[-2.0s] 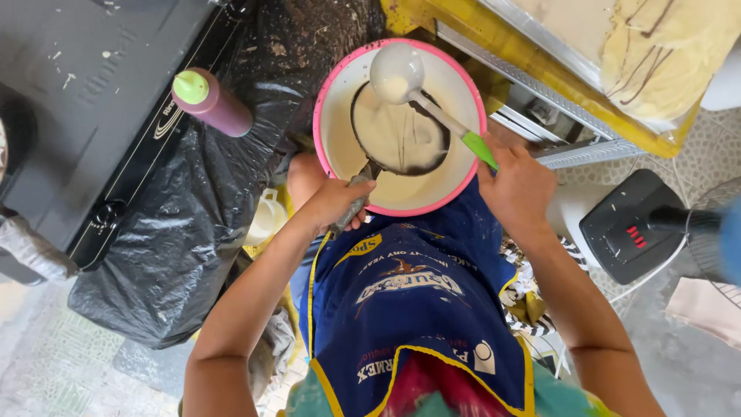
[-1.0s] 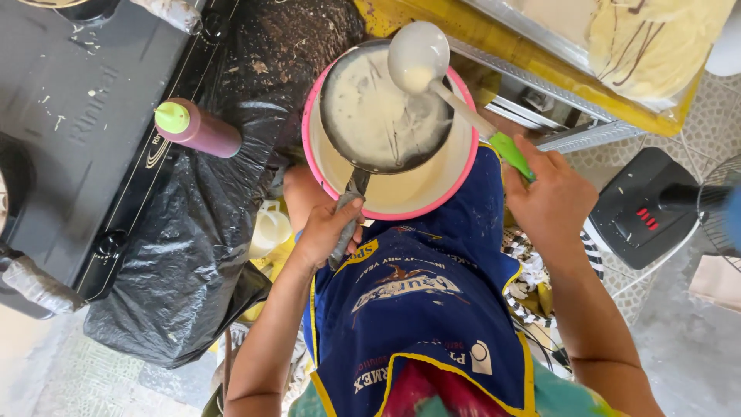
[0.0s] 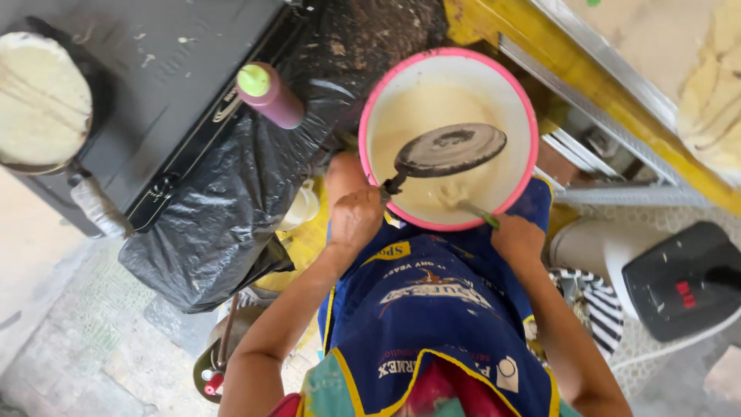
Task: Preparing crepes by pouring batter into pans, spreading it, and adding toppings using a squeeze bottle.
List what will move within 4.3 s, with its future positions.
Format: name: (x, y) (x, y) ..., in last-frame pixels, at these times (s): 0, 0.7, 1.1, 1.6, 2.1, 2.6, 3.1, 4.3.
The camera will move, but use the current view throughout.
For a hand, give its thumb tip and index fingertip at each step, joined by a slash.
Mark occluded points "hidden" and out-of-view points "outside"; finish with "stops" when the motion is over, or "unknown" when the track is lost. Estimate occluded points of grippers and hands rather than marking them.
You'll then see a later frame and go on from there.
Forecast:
small black frying pan with wrapped handle: (452, 151) (446, 140) outside outside outside outside outside hidden
small black frying pan with wrapped handle: outside outside outside outside outside outside (118, 107) (475, 162)
ladle with green handle: (472, 208) (493, 220) stops
squeeze bottle of chocolate sauce with green cap: (271, 96) (271, 96) (271, 96) (271, 96) (271, 96) (271, 96) (271, 96) (552, 234)
crepe with chocolate stripes: outside outside outside outside outside (740, 103) stops
left hand: (379, 197)/(371, 193) (394, 194)/(379, 198) (351, 78)/(358, 96) outside (348, 98)/(397, 109) (432, 135)/(440, 136) (300, 232)/(284, 218) (432, 234)/(425, 247)
right hand: (496, 224)/(494, 221) outside outside (651, 130)/(608, 126) (735, 166)/outside outside (349, 126)/(343, 127) (505, 235)/(532, 198)

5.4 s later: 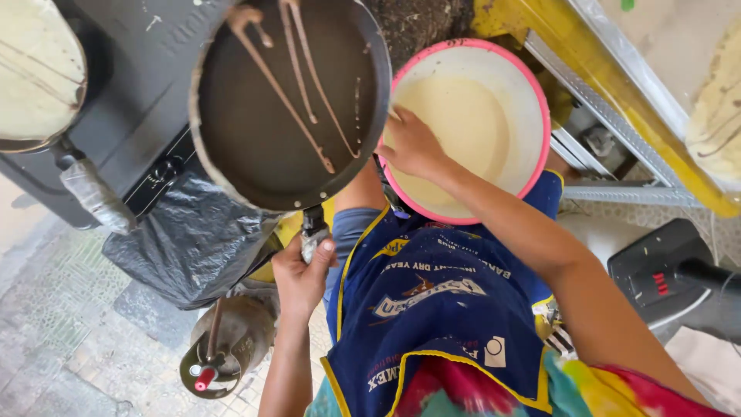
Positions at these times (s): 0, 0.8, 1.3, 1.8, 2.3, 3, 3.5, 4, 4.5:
small black frying pan with wrapped handle: (289, 98) (451, 115) (445, 89) (440, 87) (496, 131) (527, 141) (531, 139) (516, 126) (504, 149)
ladle with green handle: hidden (558, 173) (531, 121) (534, 106) (542, 132) (582, 147) (597, 134) (519, 180) (492, 204)
left hand: (333, 241)/(331, 246) (388, 181)/(364, 179) (404, 158)/(393, 169) (412, 187)/(419, 198) (443, 167)/(434, 189) (452, 218)/(441, 224) (453, 218)/(436, 226) (423, 193)/(402, 178) (415, 197)/(408, 183)
right hand: (375, 148)/(378, 114) (618, 204)/(612, 189) (600, 174)/(590, 146) (608, 174)/(596, 145) (592, 202)/(599, 173) (619, 216)/(629, 191) (623, 207)/(648, 182) (548, 212)/(548, 195) (519, 225)/(509, 211)

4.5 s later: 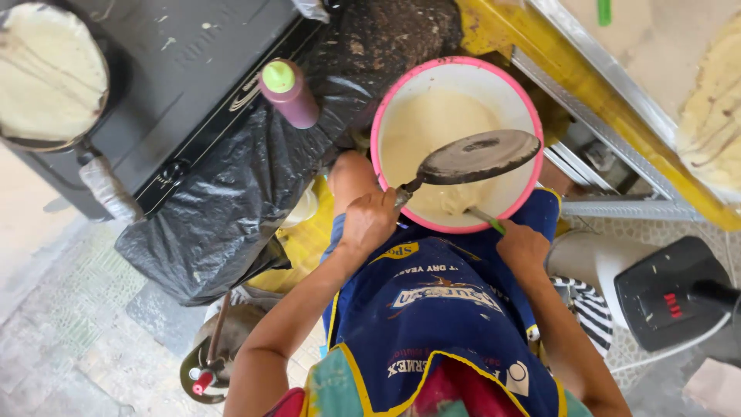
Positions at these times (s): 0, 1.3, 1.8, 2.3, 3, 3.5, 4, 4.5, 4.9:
small black frying pan with wrapped handle: (479, 156) outside (45, 69) hidden hidden (72, 87) stops
small black frying pan with wrapped handle: (49, 76) outside (480, 26) outside outside (224, 87) (209, 145) (482, 168) (491, 163)
ladle with green handle: (482, 215) hidden (508, 228) stops
squeeze bottle of chocolate sauce with green cap: (291, 95) (291, 95) (291, 95) (291, 95) (291, 95) (312, 93) (337, 92) (558, 180) (578, 234)
crepe with chocolate stripes: (49, 73) outside (479, 23) outside outside stops
left hand: (400, 203)/(393, 190) (231, 141)/(244, 148) (102, 143)/(133, 147) (316, 182)/(297, 192) (450, 190)/(437, 160) (351, 228)/(338, 207) (283, 255)/(290, 269) (435, 243)/(422, 252) (441, 243)/(428, 255)
right hand: (508, 236)/(500, 223) (34, 124)/(45, 118) (552, 192)/(500, 156) (736, 202)/outside (721, 138)/outside (361, 152)/(356, 176) (319, 102)/(349, 52) (514, 196)/(548, 159) (524, 227)/(566, 196)

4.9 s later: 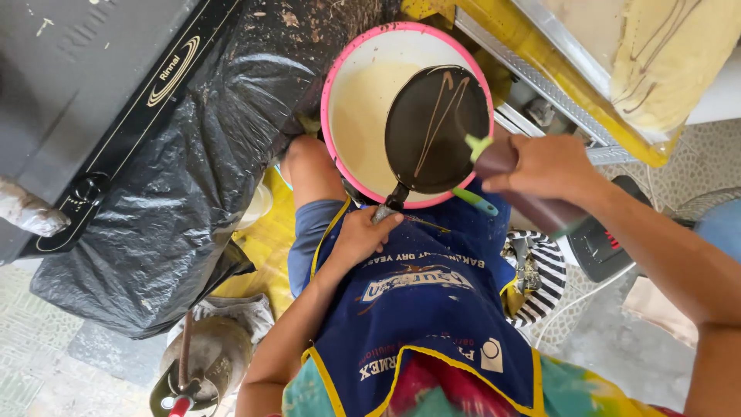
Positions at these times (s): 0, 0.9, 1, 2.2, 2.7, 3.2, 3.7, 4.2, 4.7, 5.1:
small black frying pan with wrapped handle: (437, 129) (114, 120) (197, 107) (402, 88) (383, 81) (444, 99) (472, 116) (473, 120) (471, 108) (445, 114)
ladle with green handle: (465, 196) hidden hidden (462, 112) (469, 82) (472, 112) (515, 113) (502, 112) (454, 169) (447, 178)
squeeze bottle of chocolate sauce with green cap: (527, 188) (227, 58) stops
left hand: (400, 217)/(388, 232) (251, 267)/(258, 267) (277, 255)/(277, 258) (352, 154)/(348, 173) (361, 179)/(367, 195) (392, 155)/(388, 178) (401, 196)/(390, 208) (400, 197)/(390, 211) (365, 184)/(346, 170) (359, 181)/(345, 172)
right hand: (477, 189)/(511, 152) (276, 120)/(289, 71) (364, 162)/(371, 130) (528, 158)/(519, 131) (533, 142)/(527, 112) (527, 176)/(527, 144) (540, 179)/(553, 151) (535, 179)/(544, 148) (484, 192)/(478, 179) (473, 185)/(473, 188)

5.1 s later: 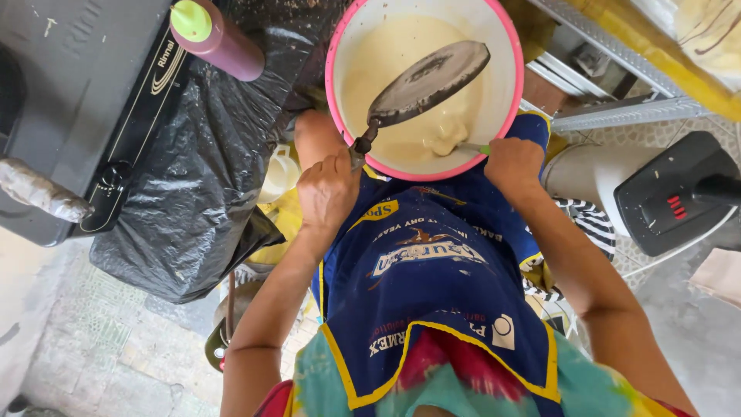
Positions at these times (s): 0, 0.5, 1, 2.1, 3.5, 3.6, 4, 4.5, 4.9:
small black frying pan with wrapped handle: hidden hidden hidden outside outside outside outside (280, 98) (429, 101)
small black frying pan with wrapped handle: (428, 83) (439, 74) (387, 70) outside outside stops
ladle with green handle: (468, 146) (475, 151) (495, 160) stops
squeeze bottle of chocolate sauce with green cap: (219, 41) (219, 41) (219, 41) (219, 41) (219, 41) (219, 41) (215, 43) (415, 111) (520, 168)
left hand: (357, 158)/(342, 149) (357, 157)/(343, 146) (371, 152)/(359, 163) outside (500, 82)/(473, 17) (462, 99)/(437, 56) (206, 249)/(203, 255) (309, 205)/(310, 225) (399, 194)/(390, 211)
right hand: (496, 153)/(497, 156) (506, 166)/(501, 158) (342, 49)/(331, 7) (664, 77)/(614, 56) (572, 6)/(529, 21) (472, 32)/(423, 65) (212, 91)/outside (353, 135)/(376, 80) (459, 170)/(493, 126)

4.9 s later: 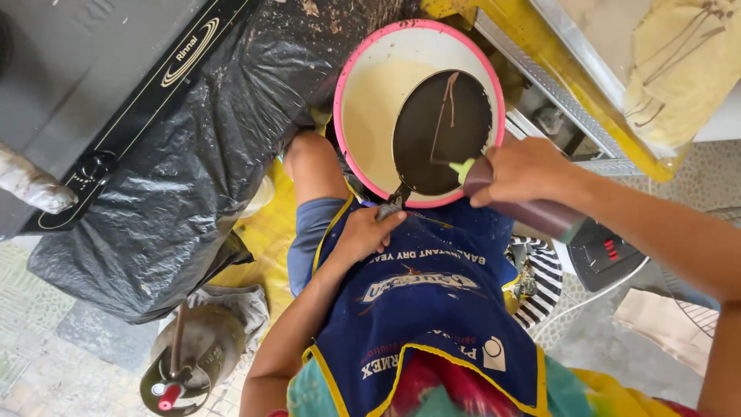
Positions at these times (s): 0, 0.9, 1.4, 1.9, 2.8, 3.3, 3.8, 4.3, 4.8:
small black frying pan with wrapped handle: (442, 132) outside outside (591, 209) (593, 261) (586, 273) (536, 124) (375, 70) (402, 98)
ladle with green handle: (481, 193) (481, 193) (481, 193) (481, 193) (481, 193) (481, 193) (481, 193) (481, 193) (498, 149)
squeeze bottle of chocolate sauce with green cap: (521, 199) (261, 22) stops
green spatula: outside outside outside (593, 263) (583, 316) (609, 314) (609, 196) hidden hidden
left hand: (402, 216)/(389, 232) (198, 188)/(226, 197) (392, 127)/(389, 147) (521, 238)/(503, 245) (532, 274)/(502, 270) (523, 281)/(498, 279) (453, 212)/(451, 220) (363, 188)/(358, 201) (359, 178)/(340, 193)
right hand: (469, 196)/(495, 161) (256, 68)/outside outside (573, 293)/(578, 282) (568, 338)/(573, 325) (583, 335)/(595, 325) (584, 222)/(595, 210) (487, 104)/(504, 86) (531, 169)/(527, 167)

